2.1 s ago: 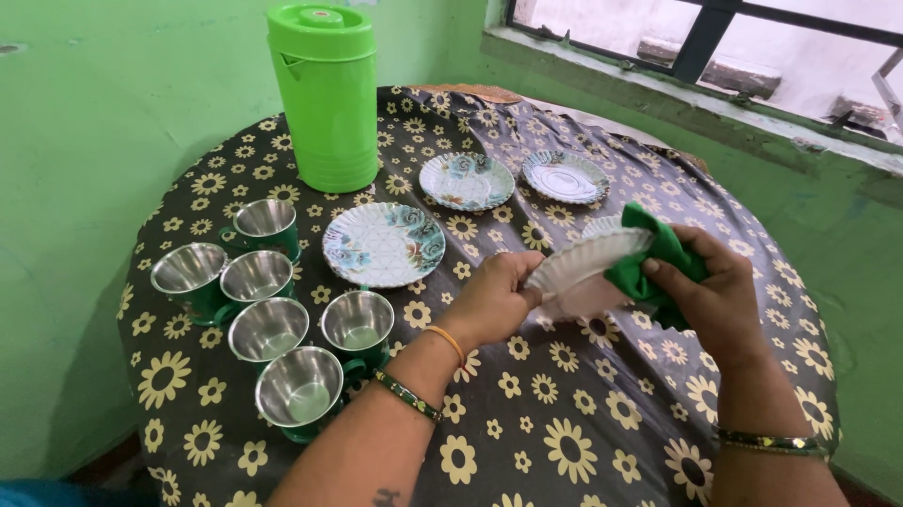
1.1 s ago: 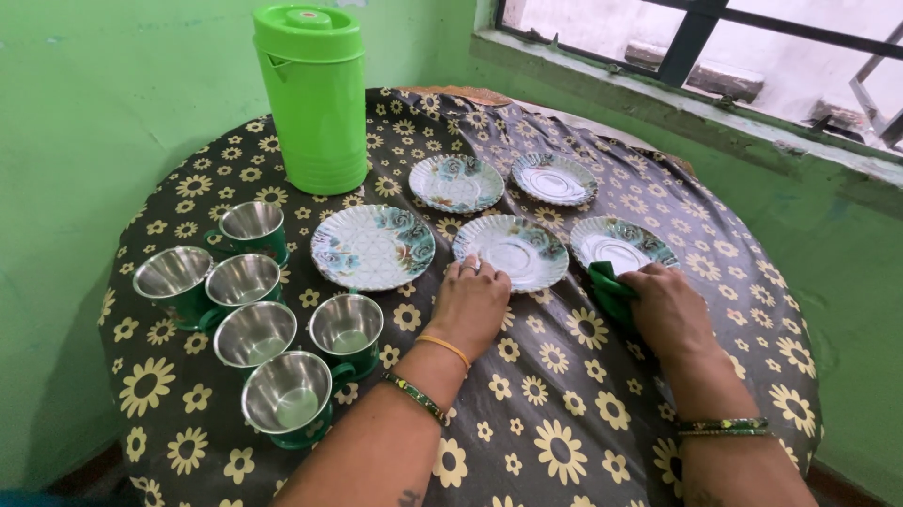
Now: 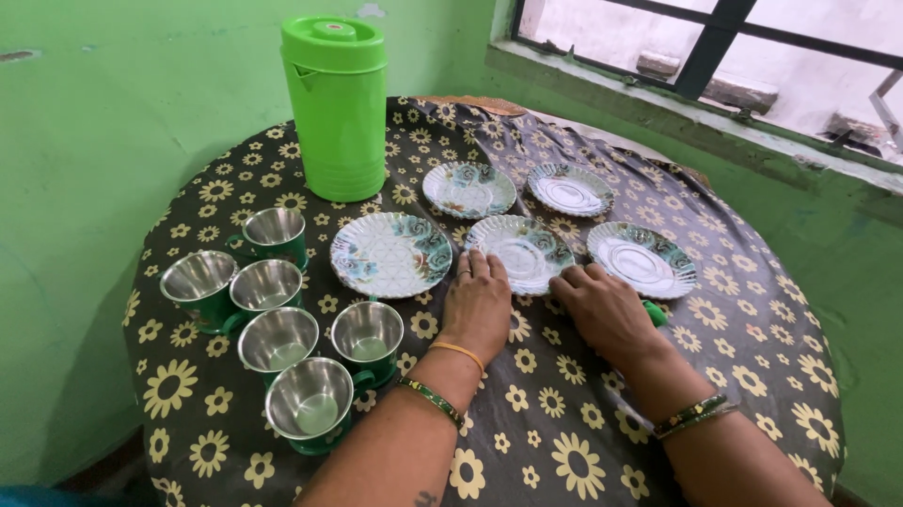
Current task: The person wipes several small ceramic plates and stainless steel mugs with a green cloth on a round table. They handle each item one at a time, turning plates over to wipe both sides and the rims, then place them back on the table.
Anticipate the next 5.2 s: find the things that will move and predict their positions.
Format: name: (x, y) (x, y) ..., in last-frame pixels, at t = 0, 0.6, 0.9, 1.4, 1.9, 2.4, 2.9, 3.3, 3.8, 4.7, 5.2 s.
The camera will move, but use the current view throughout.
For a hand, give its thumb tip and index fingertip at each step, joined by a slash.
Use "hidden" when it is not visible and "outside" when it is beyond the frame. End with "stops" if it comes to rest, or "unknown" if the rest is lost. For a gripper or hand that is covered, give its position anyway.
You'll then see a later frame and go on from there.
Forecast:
green cloth: (649, 311) (619, 271) (585, 262) (439, 273) (485, 269) (500, 272) (571, 345) (631, 325) (541, 285) (592, 262) (541, 294)
small floral ceramic plate: (391, 253) (391, 253) (391, 253) (390, 252) (386, 245) (449, 186) (531, 259) (552, 264) (540, 262) (562, 278) (551, 254)
left hand: (492, 292)/(485, 251) (520, 305)/(516, 284) (518, 299)/(511, 272) (528, 317)/(527, 320) (532, 317)/(532, 315) (522, 312)/(520, 320) (528, 248)/(544, 280) (531, 265)/(529, 266) (508, 228)/(515, 269) (545, 240)/(539, 272) (519, 228)/(527, 257)
right hand: (568, 296)/(556, 283) (630, 251)/(618, 235) (569, 239)/(574, 225) (434, 291)/(429, 264) (428, 264)/(435, 263) (488, 222)/(505, 227) (560, 315)/(568, 310) (662, 273)/(656, 276) (548, 322)/(558, 269) (603, 289)/(598, 258) (565, 325)/(546, 300)

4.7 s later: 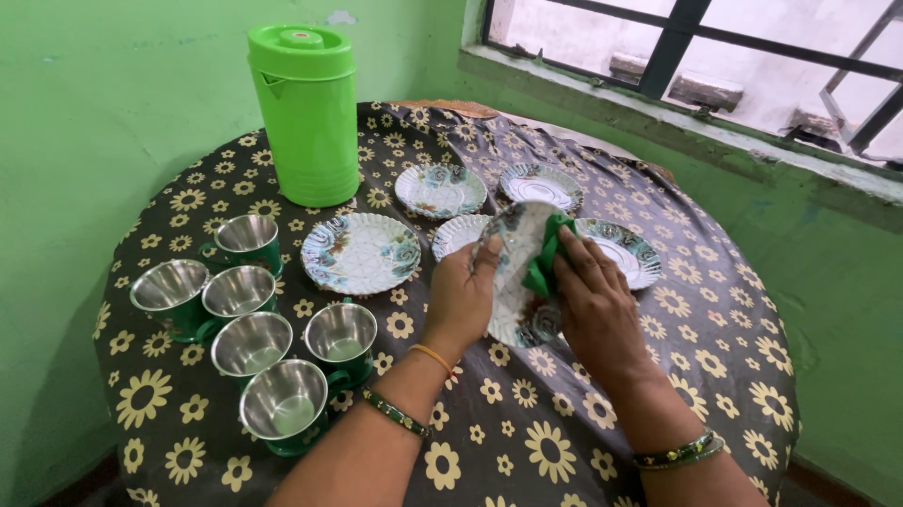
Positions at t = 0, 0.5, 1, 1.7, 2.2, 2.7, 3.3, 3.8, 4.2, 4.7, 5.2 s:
green cloth: (547, 256) (498, 290) (532, 268) (497, 295) (533, 270) (508, 288) (546, 269) (527, 280) (505, 302) (544, 273) (502, 302)
small floral ceramic plate: (525, 273) (515, 250) (540, 279) (519, 252) (539, 274) (518, 248) (547, 297) (524, 263) (529, 257) (527, 276) (509, 256)
left hand: (497, 237)/(497, 268) (471, 227)/(485, 255) (515, 243)/(510, 277) (476, 228)/(483, 262) (510, 242)/(505, 275) (476, 225)/(490, 253) (536, 254)/(526, 281) (490, 231)/(499, 262) (487, 228)/(496, 263) (491, 234)/(497, 271) (448, 207)/(455, 261)
right hand: (559, 283)/(553, 252) (522, 320)/(504, 296) (550, 289)/(538, 260) (522, 322)/(502, 299) (545, 287)/(537, 260) (525, 309)/(514, 287) (553, 282)/(547, 258) (542, 297)/(538, 268) (529, 320)/(504, 291) (563, 295)/(547, 264) (514, 319)/(506, 287)

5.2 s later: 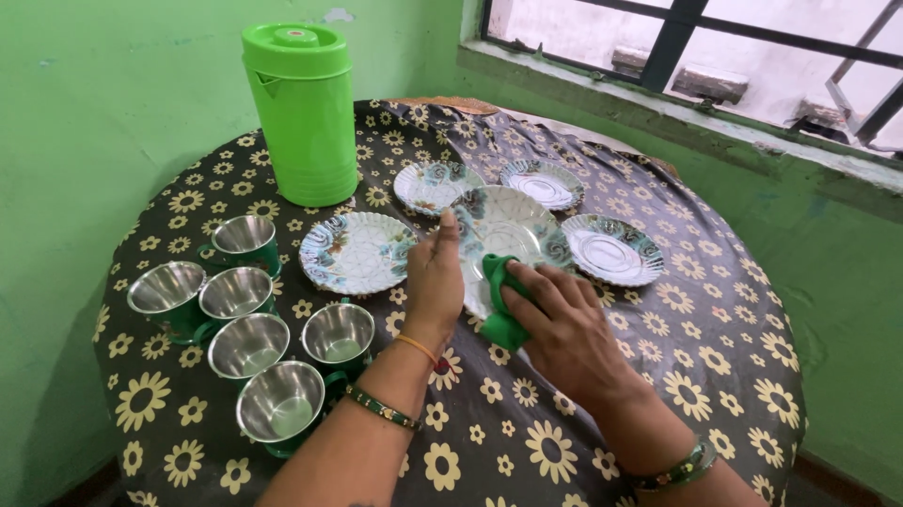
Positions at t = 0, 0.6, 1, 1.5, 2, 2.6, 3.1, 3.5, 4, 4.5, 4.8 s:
green cloth: (502, 301) (624, 277) (620, 269) (520, 280) (567, 246) (560, 262) (586, 247) (621, 250) (536, 275) (628, 248) (548, 275)
small floral ceramic plate: (509, 255) (540, 245) (520, 247) (526, 252) (543, 267) (557, 269) (560, 281) (565, 276) (559, 288) (569, 292) (577, 292)
left hand: (447, 207)/(454, 261) (462, 228)/(489, 234) (452, 229)/(471, 229) (465, 232)/(490, 238) (504, 244)/(524, 251) (540, 290)/(546, 255) (546, 308)/(559, 268) (544, 314)/(555, 268) (549, 314)/(556, 283) (555, 323)/(570, 285) (555, 319)/(569, 290)
right hand: (515, 319)/(506, 287) (596, 270)/(585, 260) (615, 253)/(603, 256) (516, 316)/(514, 272) (563, 273)/(566, 237) (558, 284)/(558, 248) (585, 264)/(582, 236) (622, 256)/(621, 230) (537, 294)/(538, 258) (636, 251)/(635, 227) (553, 291)/(550, 259)

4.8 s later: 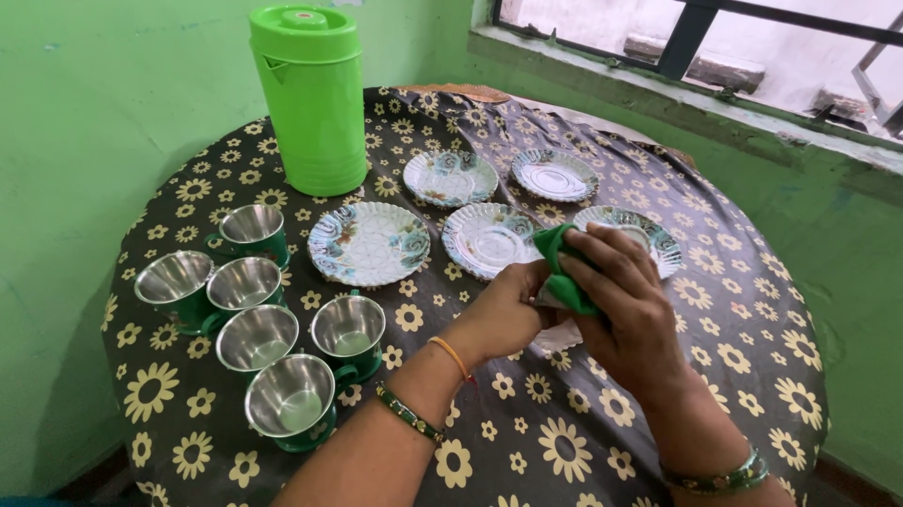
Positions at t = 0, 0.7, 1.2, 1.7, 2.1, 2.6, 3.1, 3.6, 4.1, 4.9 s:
green cloth: (563, 269) (638, 244) (610, 253) (640, 255) (609, 257) (630, 262) (627, 251) (632, 263) (631, 262) (624, 254)
small floral ceramic plate: (590, 286) (589, 288) (577, 293) (575, 284) (573, 288) (569, 277) (572, 281) (571, 278) (576, 282) (578, 287)
left hand: (568, 314)/(581, 284) (565, 295)/(560, 241) (563, 296)/(578, 231) (562, 292)/(561, 228) (588, 298)/(579, 229) (554, 277)/(550, 221) (564, 279)/(565, 226) (554, 282)/(554, 226) (573, 286)/(566, 232) (593, 293)/(574, 238)
right hand: (568, 285)/(566, 253) (624, 250)/(633, 224) (601, 265)/(612, 227) (616, 252)/(626, 230) (593, 264)/(609, 227) (612, 252)/(613, 236) (607, 254)/(617, 226) (616, 252)/(614, 239) (616, 257)/(612, 242) (607, 264)/(612, 240)

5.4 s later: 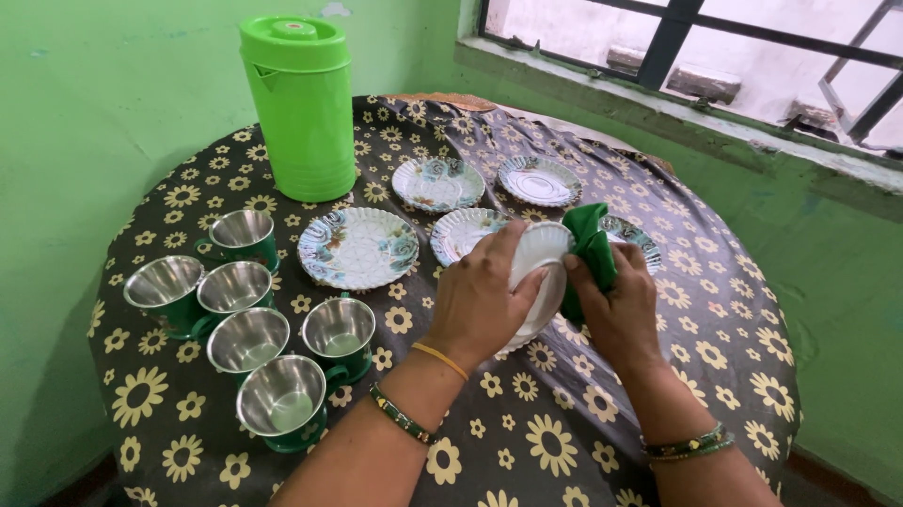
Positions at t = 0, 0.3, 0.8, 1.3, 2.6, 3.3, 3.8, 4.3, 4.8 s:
green cloth: (588, 256) (583, 256) (527, 308) (574, 268) (596, 248) (600, 250) (615, 294) (651, 292) (552, 297)
small floral ceramic plate: (533, 282) (529, 288) (516, 283) (517, 284) (547, 287) (556, 290) (550, 297) (571, 270) (510, 266)
left hand: (544, 269)/(521, 218) (522, 242)/(522, 220) (493, 238)/(499, 222) (507, 237)/(512, 221) (538, 261)/(546, 233) (544, 274)/(554, 242) (533, 268)/(546, 243) (522, 254)/(500, 209) (506, 244)/(496, 252)
right hand: (571, 261)/(585, 248) (570, 266)/(581, 246) (519, 337)/(516, 305) (569, 281)/(569, 257) (594, 260)/(591, 237) (598, 260)/(596, 239) (598, 279)/(592, 273) (639, 268)/(638, 262) (535, 314)/(549, 302)

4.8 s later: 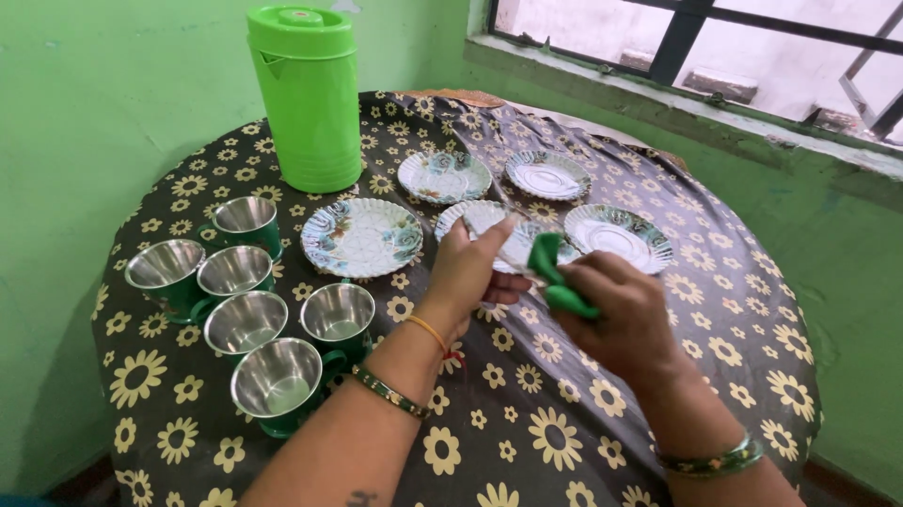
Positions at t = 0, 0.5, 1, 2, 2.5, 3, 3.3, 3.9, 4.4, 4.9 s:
green cloth: (559, 275) (581, 256) (508, 304) (555, 264) (519, 308) (578, 254) (556, 259) (554, 293) (564, 259) (543, 312)
small floral ceramic plate: (515, 245) (526, 277) (531, 271) (526, 274) (534, 265) (535, 278) (540, 284) (537, 275) (542, 284) (541, 274)
left hand: (511, 220)/(501, 231) (502, 237)/(494, 229) (514, 216)/(504, 222) (518, 225)/(507, 223) (513, 222)/(504, 220) (531, 230)/(521, 229) (547, 235)/(532, 247) (524, 229)/(505, 221) (549, 239)/(536, 248) (519, 238)/(507, 220)
right hand: (540, 292)/(555, 281) (568, 256)/(589, 237) (511, 309)/(505, 287) (537, 289)/(553, 254) (524, 339)/(510, 313) (570, 265)/(584, 233) (538, 278)/(546, 244) (559, 317)/(548, 287) (544, 286)/(549, 256) (545, 337)/(536, 308)

